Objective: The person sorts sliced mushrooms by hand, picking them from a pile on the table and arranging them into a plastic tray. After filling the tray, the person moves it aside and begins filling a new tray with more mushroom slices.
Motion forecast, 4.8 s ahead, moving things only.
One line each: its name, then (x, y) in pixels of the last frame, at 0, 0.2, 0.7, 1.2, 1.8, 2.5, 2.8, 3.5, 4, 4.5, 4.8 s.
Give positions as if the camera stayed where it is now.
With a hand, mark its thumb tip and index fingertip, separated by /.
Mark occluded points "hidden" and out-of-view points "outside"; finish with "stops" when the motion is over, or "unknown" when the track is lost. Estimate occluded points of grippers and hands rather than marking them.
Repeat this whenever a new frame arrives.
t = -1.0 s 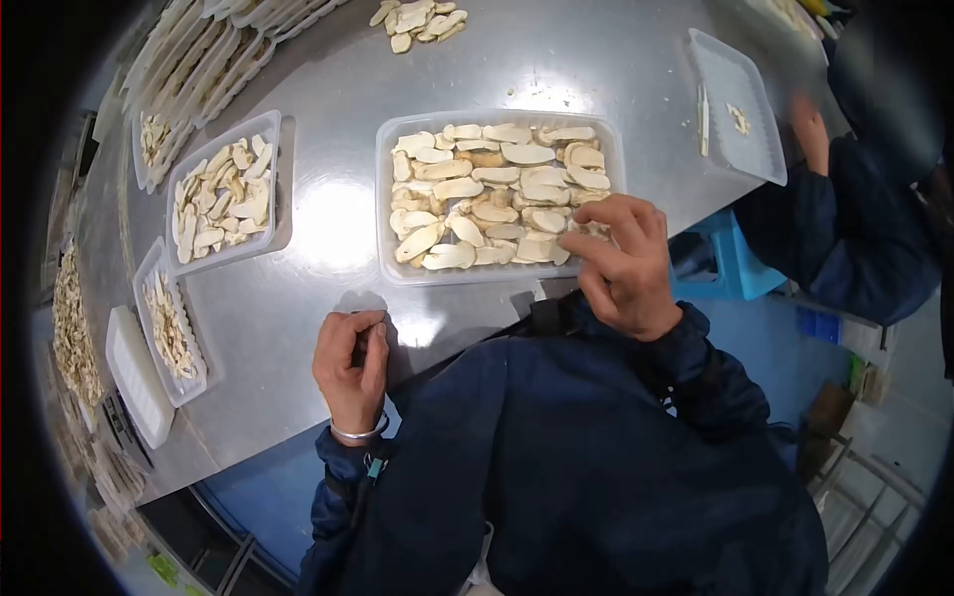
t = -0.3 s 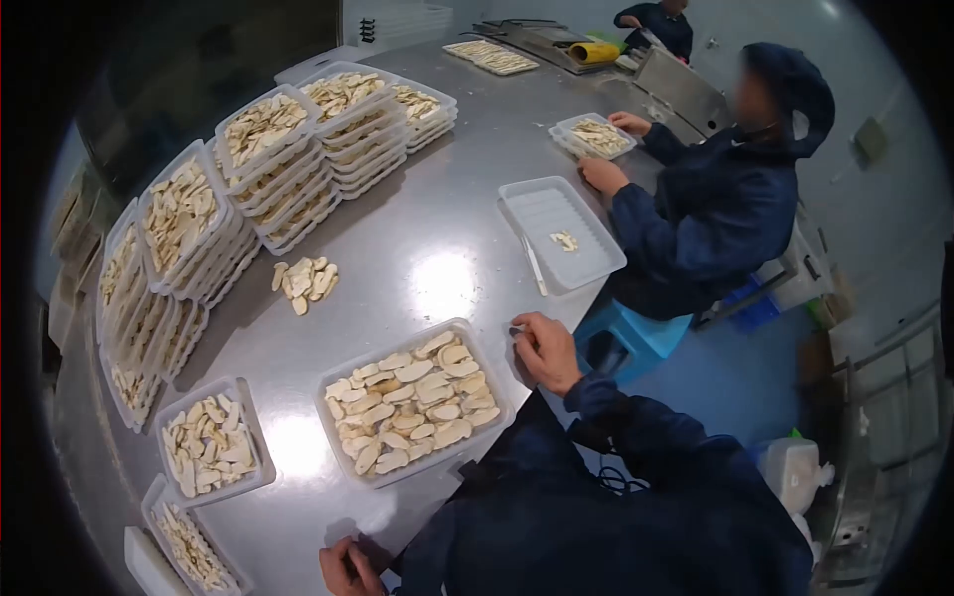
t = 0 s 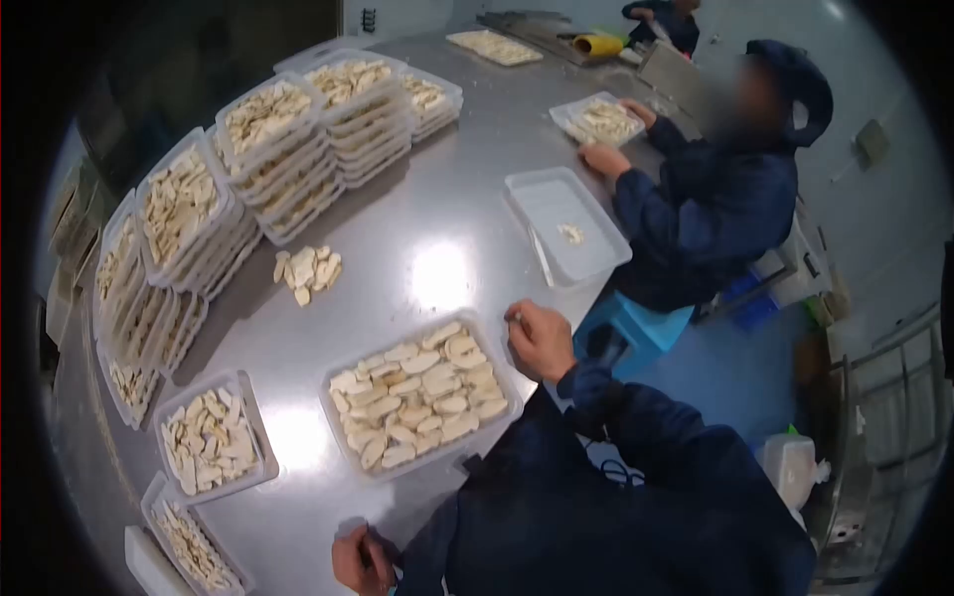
left hand: (362, 538)/(365, 532) (362, 535)/(365, 530) (363, 537)/(365, 532) (367, 532)/(367, 527) (368, 531)/(368, 526) (369, 531)/(370, 526) (367, 531)/(370, 526) (366, 530)/(368, 525) (361, 532)/(361, 528) (345, 502)/(325, 484) (348, 474)/(321, 447)
right hand: (516, 328)/(513, 320) (515, 325)/(513, 318) (514, 328)/(512, 320) (514, 329)/(512, 320) (513, 329)/(512, 322) (513, 329)/(512, 321) (518, 325)/(513, 320) (524, 322)/(516, 315) (522, 326)/(512, 318) (514, 330)/(500, 307) (502, 341)/(481, 314)

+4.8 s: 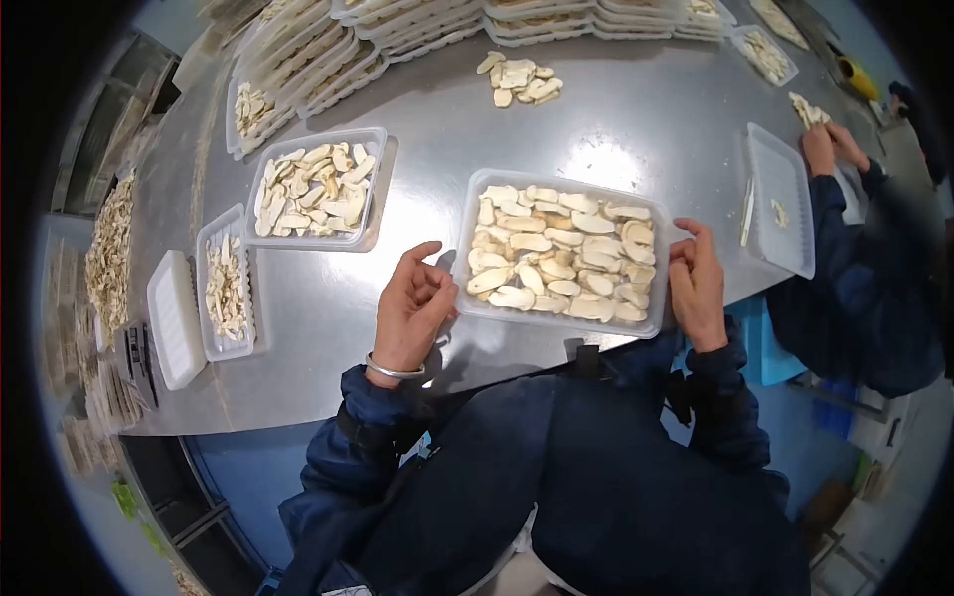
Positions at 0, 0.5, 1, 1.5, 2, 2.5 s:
large clear plastic tray of arranged mushroom slices: (562, 253) (486, 251) stops
small pile of loose mushroom slices: (520, 80) (520, 80) (513, 78) (627, 187) stops
left hand: (452, 289)/(440, 247) (393, 310)/(374, 276) (391, 320)/(371, 286) (392, 313)/(375, 280) (371, 344)/(356, 321) (381, 356)/(370, 339)
right hand: (683, 260)/(680, 221) (627, 124)/(610, 76) (508, 93)/(479, 69) (679, 140)/(668, 126) (615, 115)/(613, 105) (558, 108)/(570, 103)

